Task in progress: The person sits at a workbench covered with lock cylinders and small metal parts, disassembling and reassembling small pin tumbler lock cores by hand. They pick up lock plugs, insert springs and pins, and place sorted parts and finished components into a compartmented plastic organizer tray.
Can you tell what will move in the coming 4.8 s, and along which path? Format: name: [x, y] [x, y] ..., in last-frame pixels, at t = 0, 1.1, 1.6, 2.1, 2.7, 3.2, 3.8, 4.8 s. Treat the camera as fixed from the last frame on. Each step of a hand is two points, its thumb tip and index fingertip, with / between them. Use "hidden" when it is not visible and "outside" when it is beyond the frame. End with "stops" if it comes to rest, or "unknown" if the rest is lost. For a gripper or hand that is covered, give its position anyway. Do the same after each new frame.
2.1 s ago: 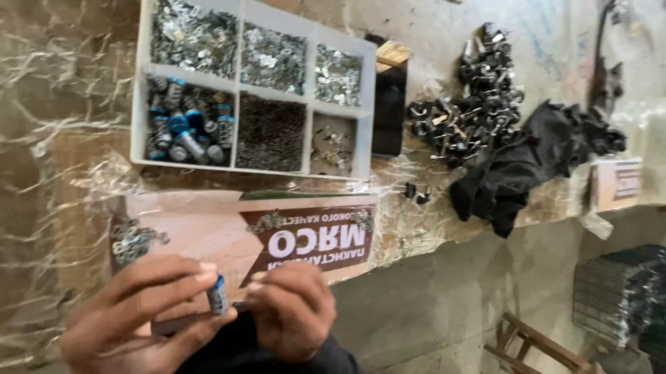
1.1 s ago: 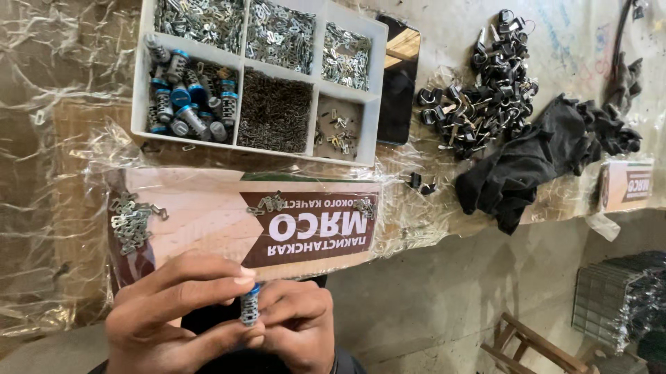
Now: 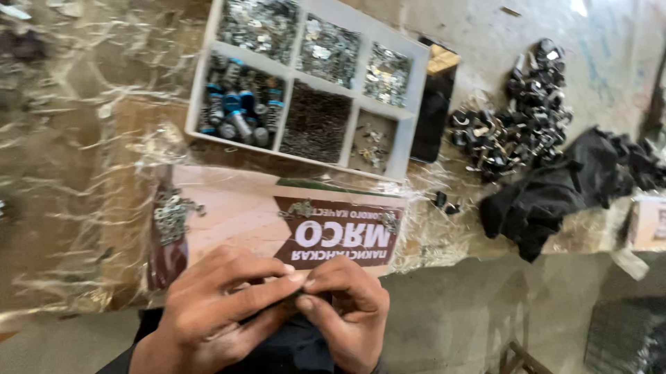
blue-capped lock plug: [295, 295] [301, 291] [313, 299] [323, 306] [326, 307] [325, 304] [323, 303] [330, 304]
left hand: [290, 306]/[292, 276] [302, 308]/[300, 271] [306, 314]/[313, 279] [310, 323]/[324, 285] [316, 323]/[326, 284] [314, 324]/[327, 282] [311, 315]/[328, 282] [318, 319]/[332, 284]
right hand: [299, 303]/[310, 289] [330, 257]/[384, 222] [343, 286]/[355, 279] [334, 310]/[351, 303] [331, 306]/[336, 297] [336, 306]/[354, 300] [329, 303]/[350, 287] [341, 301]/[354, 303]

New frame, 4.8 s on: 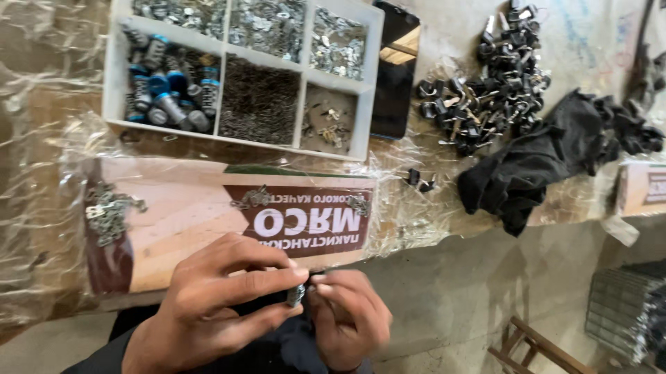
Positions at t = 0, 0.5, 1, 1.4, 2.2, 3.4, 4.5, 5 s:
blue-capped lock plug: [297, 294] [286, 296] [265, 303] [100, 289] [249, 289] [262, 251] [254, 261] [259, 259]
pair of black-headed keys: [419, 181] [419, 181] [419, 181] [419, 181] [419, 181] [422, 187] [289, 259] [289, 256]
left hand: [286, 310]/[295, 272] [275, 313]/[286, 272] [263, 323]/[262, 283] [120, 301]/[66, 258] [249, 306]/[243, 258] [245, 260]/[254, 237] [246, 271]/[252, 252] [256, 272]/[242, 232]
right hand: [316, 290]/[328, 290] [298, 295]/[306, 295] [277, 273]/[279, 256] [170, 272]/[178, 207] [268, 284]/[279, 278] [409, 190]/[424, 183] [291, 267]/[298, 248] [285, 266]/[290, 247]

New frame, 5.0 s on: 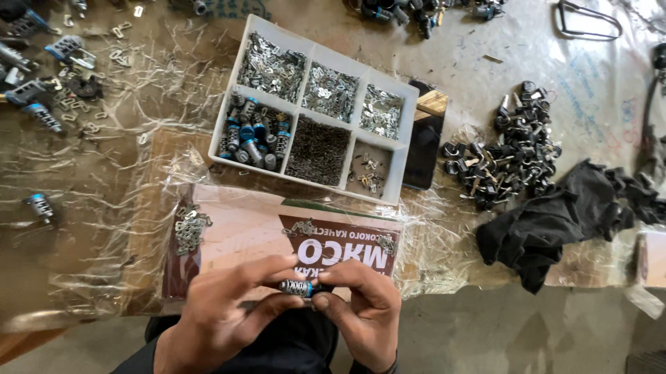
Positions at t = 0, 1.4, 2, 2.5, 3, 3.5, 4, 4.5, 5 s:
blue-capped lock plug: hidden hidden hidden [262, 151] [353, 267] [308, 168] [309, 166] [310, 170] [313, 177]
left hand: [292, 299]/[286, 261] [260, 260]/[254, 238] [267, 146]/[271, 122] [261, 170]/[257, 149] [335, 273]/[358, 236] [304, 190]/[305, 149] [305, 187]/[305, 145] [307, 191]/[306, 154] [308, 193]/[312, 157]
right hand: [316, 298]/[322, 280] [502, 103]/[499, 96] [412, 222]/[421, 213] [420, 256]/[436, 244] [362, 250]/[358, 242] [318, 158]/[328, 144] [329, 163]/[326, 151] [326, 182]/[330, 171] [330, 182]/[338, 163]

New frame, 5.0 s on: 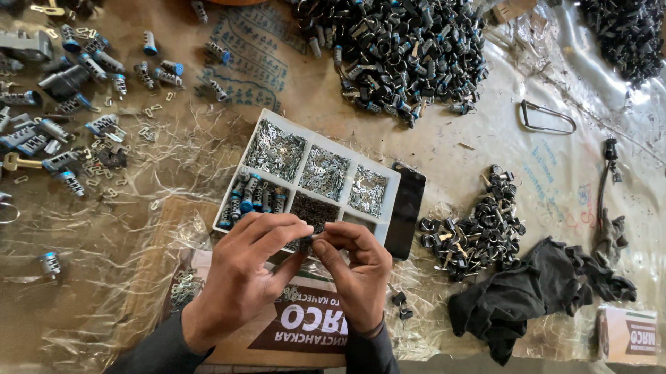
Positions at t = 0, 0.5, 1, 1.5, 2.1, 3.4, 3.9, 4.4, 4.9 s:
right hand: [319, 245]/[328, 227] [317, 227]/[328, 210] [314, 245]/[315, 235] [314, 246]/[315, 237] [320, 236]/[314, 235] [318, 237]/[317, 231] [326, 233]/[330, 228] [324, 236]/[324, 230] [314, 243]/[320, 236]

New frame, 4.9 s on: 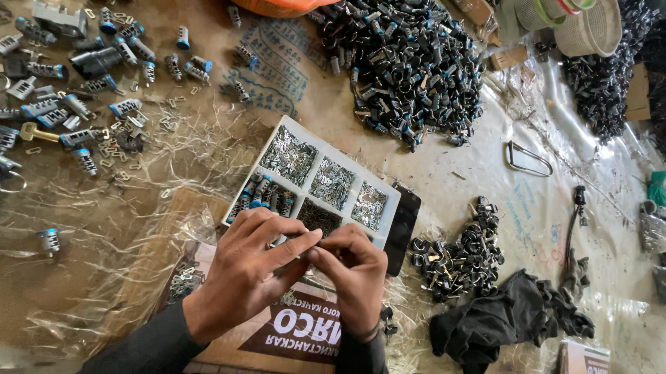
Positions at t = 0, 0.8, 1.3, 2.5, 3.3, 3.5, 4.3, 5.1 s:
blue-capped lock plug: [312, 246] [311, 245] [309, 248] [284, 252] [254, 373] outside outside outside
left hand: [305, 261]/[317, 232] [306, 262]/[311, 226] [304, 262]/[312, 230] [285, 277]/[286, 226] outside/[261, 350] outside/[276, 360] outside/[288, 363] outside/[281, 359]
right hand: [312, 251]/[318, 246] [326, 242]/[330, 234] [320, 257]/[319, 246] [279, 329]/[291, 312] outside/[262, 363] outside outside [298, 352]/[339, 332]

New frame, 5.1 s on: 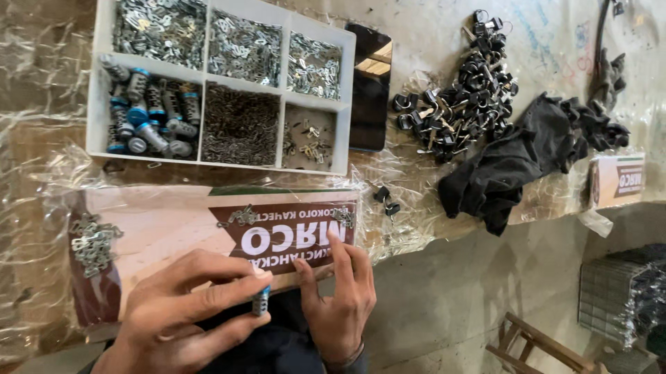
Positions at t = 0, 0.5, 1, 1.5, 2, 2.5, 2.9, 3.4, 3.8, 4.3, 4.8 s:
blue-capped lock plug: [261, 300] [273, 297] [279, 299] [276, 300] [226, 306] [99, 316] [242, 314] [265, 303] [265, 301] [275, 301] [273, 300]
left hand: [256, 321]/[260, 279] [268, 315]/[273, 275] [274, 318]/[279, 277] [275, 319]/[274, 280] [224, 323]/[213, 283] [117, 326]/[65, 293] [244, 329]/[236, 288] [260, 322]/[257, 280] [262, 317]/[261, 281] [268, 315]/[270, 281] [267, 317]/[271, 283]
right hand: [296, 261]/[333, 229] [284, 294]/[292, 277] [309, 299]/[319, 292] [290, 298]/[294, 289] [243, 292]/[253, 273] [185, 302]/[188, 255] [288, 291]/[297, 282] [279, 298]/[290, 296] [275, 302]/[276, 298] [288, 294]/[293, 293] [290, 294]/[292, 277]

